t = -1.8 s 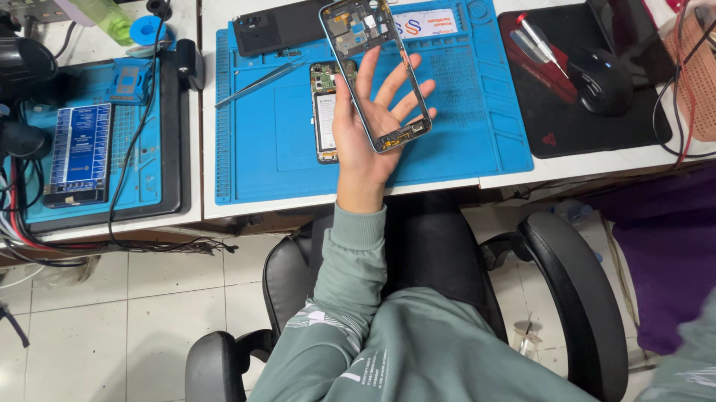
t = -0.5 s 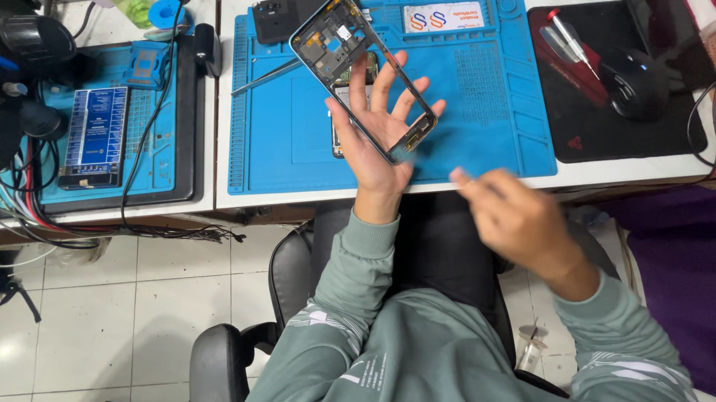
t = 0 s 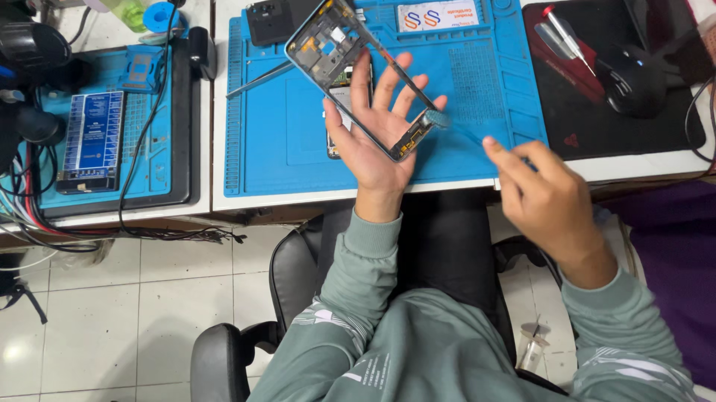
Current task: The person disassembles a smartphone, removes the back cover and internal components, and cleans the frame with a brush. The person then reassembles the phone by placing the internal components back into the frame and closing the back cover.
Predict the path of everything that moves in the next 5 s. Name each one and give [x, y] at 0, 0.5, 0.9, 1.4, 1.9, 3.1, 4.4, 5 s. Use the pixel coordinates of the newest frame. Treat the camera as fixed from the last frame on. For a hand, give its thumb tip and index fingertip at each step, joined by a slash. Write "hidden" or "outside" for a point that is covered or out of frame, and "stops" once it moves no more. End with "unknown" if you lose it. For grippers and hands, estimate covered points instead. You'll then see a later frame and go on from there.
black phone frame: [359, 80] [357, 86] [351, 87] [353, 92] [354, 92] [342, 96] stops
blue toothbrush: [489, 145] [464, 170] [476, 151] [466, 161] [450, 180] [475, 154] [442, 190] [455, 185]
left hand: [324, 103]/[369, 52] [314, 107]/[380, 57] [305, 110]/[381, 64] [307, 112]/[381, 67] [309, 115]/[382, 68] [301, 127]/[366, 69] stops
right hand: [488, 181]/[469, 160] [482, 183]/[461, 162] [481, 180]/[458, 161] [478, 181]/[456, 162] [479, 182]/[456, 162] [481, 181]/[459, 161] [477, 189]/[455, 170] [482, 190]/[463, 175]

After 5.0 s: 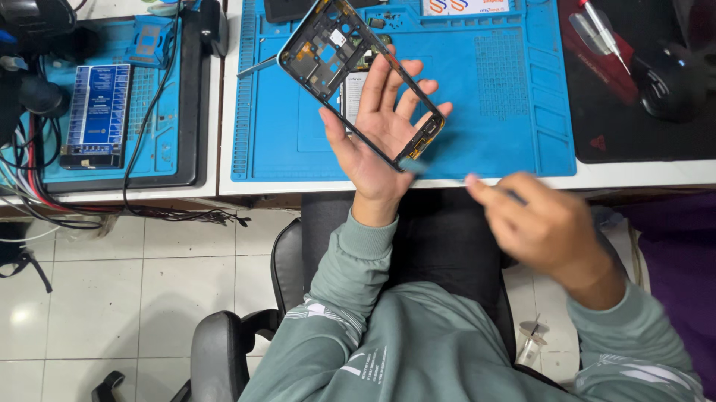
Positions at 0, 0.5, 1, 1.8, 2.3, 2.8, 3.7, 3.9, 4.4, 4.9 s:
blue toothbrush: [472, 183] [463, 193] [475, 180] [470, 190] [491, 166] [497, 155] [476, 179] [500, 153] [483, 172] [467, 186]
right hand: [501, 189]/[481, 173] [500, 189]/[477, 171] [513, 189]/[481, 173] [515, 196]/[479, 177] [508, 191]/[480, 169] [506, 188]/[479, 170] [503, 193]/[477, 178] [509, 186]/[481, 168] [496, 191]/[475, 170] [505, 190]/[483, 170]

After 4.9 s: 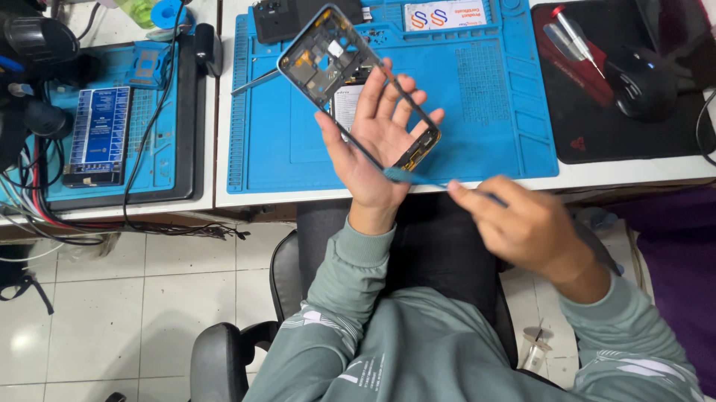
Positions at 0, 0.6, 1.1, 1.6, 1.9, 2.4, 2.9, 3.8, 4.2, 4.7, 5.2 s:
black phone frame: [359, 90] [357, 61] [352, 69] [356, 71] [359, 72] [351, 71] [355, 75] [352, 72] [358, 75] [348, 77] [349, 80]
blue toothbrush: [455, 188] [469, 164] [457, 178] [498, 141] [496, 151] [508, 132] [458, 175] [458, 172] [481, 147] [460, 169] [472, 170]
left hand: [315, 114]/[390, 65] [309, 77]/[396, 24] [308, 90]/[385, 37] [312, 89]/[388, 38] [315, 90]/[391, 39] [310, 92]/[387, 40] [309, 92]/[387, 37] [312, 94]/[387, 39] [315, 95]/[391, 45] [306, 103]/[381, 48] [310, 113]/[383, 53]
right hand: [492, 190]/[469, 172] [500, 165]/[479, 147] [489, 173]/[468, 154] [508, 167]/[484, 145] [507, 172]/[480, 148] [512, 166]/[487, 144] [496, 176]/[470, 156] [497, 181]/[464, 160] [494, 175]/[464, 155] [493, 183]/[461, 162] [511, 180]/[478, 158]

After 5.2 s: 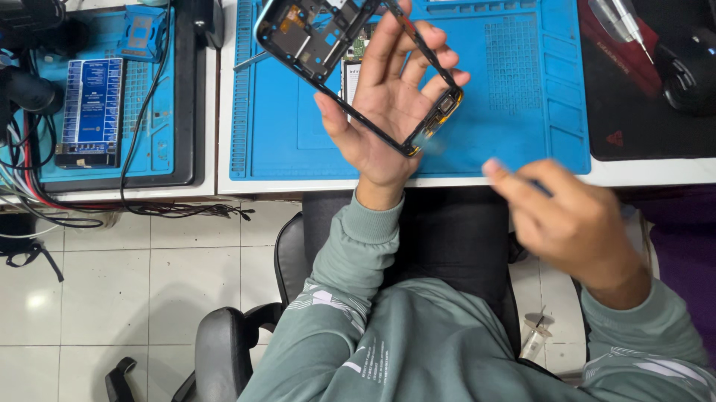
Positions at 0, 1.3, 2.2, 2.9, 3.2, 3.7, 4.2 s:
black phone frame: [359, 65] [368, 61] [365, 58] [364, 58] [368, 60] [374, 59] [399, 70]
blue toothbrush: [492, 170] [486, 171] [482, 175] [513, 143] [514, 141] [479, 176] [531, 147]
left hand: [313, 102]/[399, 33] [318, 85]/[404, 27] [309, 85]/[404, 21] [312, 85]/[403, 23] [314, 84]/[404, 21] [322, 80]/[414, 26] [348, 60]/[444, 48]
right hand: [534, 183]/[500, 158] [522, 178]/[496, 154] [523, 179]/[497, 156] [528, 169]/[499, 147] [519, 166]/[498, 150] [520, 179]/[493, 158] [553, 167]/[528, 149]

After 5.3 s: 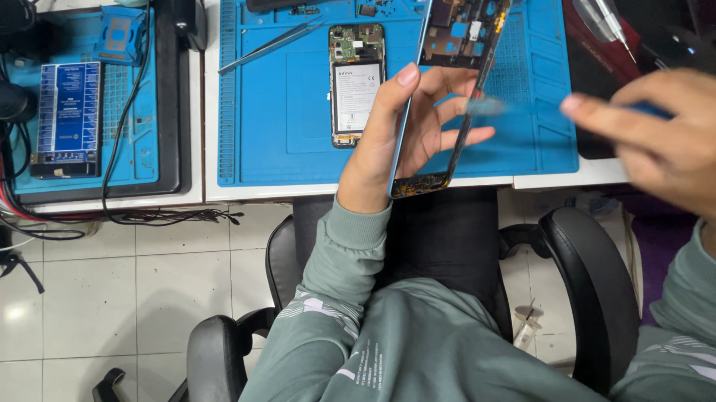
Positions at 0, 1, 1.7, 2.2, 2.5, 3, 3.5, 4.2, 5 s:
black phone frame: [447, 89] [438, 100] [427, 103] [447, 121] [434, 116] [427, 119] [444, 122] [426, 117] [427, 119]
blue toothbrush: [573, 106] [603, 79] [552, 122] [558, 56] [554, 52] [560, 39] [537, 42] [566, 34] [584, 40]
left hand: [408, 66]/[477, 80] [392, 73]/[475, 73] [384, 82]/[458, 58] [407, 80]/[479, 53] [397, 81]/[468, 63] [400, 89]/[468, 70] [402, 90]/[470, 72] [394, 92]/[452, 47] [384, 90]/[442, 39]
right hand: [622, 116]/[572, 99] [628, 104]/[589, 93] [603, 123]/[575, 110] [595, 81]/[565, 64] [590, 77]/[560, 60] [586, 63]/[557, 51] [587, 67]/[552, 49] [603, 61]/[559, 46] [614, 52]/[574, 48]

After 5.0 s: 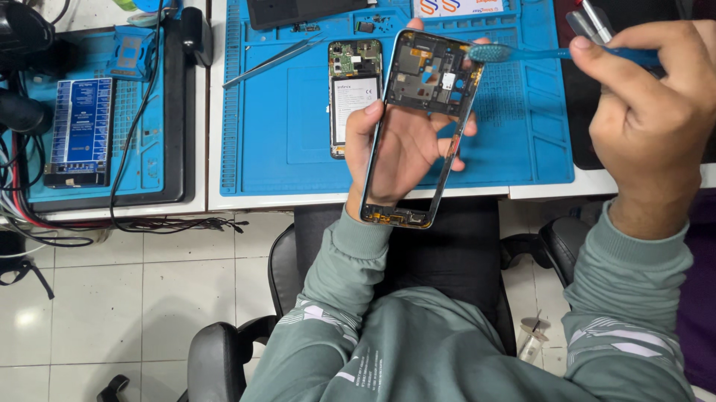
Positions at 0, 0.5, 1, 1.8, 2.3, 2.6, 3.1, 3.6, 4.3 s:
black phone frame: [423, 130] [442, 140] [441, 137] [425, 122] [420, 120] [428, 131] [460, 163] [463, 166] [452, 128]
blue toothbrush: [574, 53] [561, 40] [525, 24] [518, 67] [522, 92] [517, 80] [521, 84] [483, 103] [561, 24]
left hand: [380, 103]/[437, 53] [422, 87]/[468, 54] [419, 85]/[467, 56] [386, 80]/[442, 59] [380, 81]/[437, 61] [398, 84]/[448, 57] [457, 100]/[505, 83] [462, 102]/[514, 100] [405, 83]/[467, 77]
right hand: [604, 64]/[564, 61] [597, 51]/[550, 47] [564, 25]/[516, 35] [573, 84]/[526, 79] [584, 95]/[544, 88] [585, 84]/[542, 79] [560, 77]/[537, 88] [544, 90]/[517, 94] [519, 75]/[516, 64]

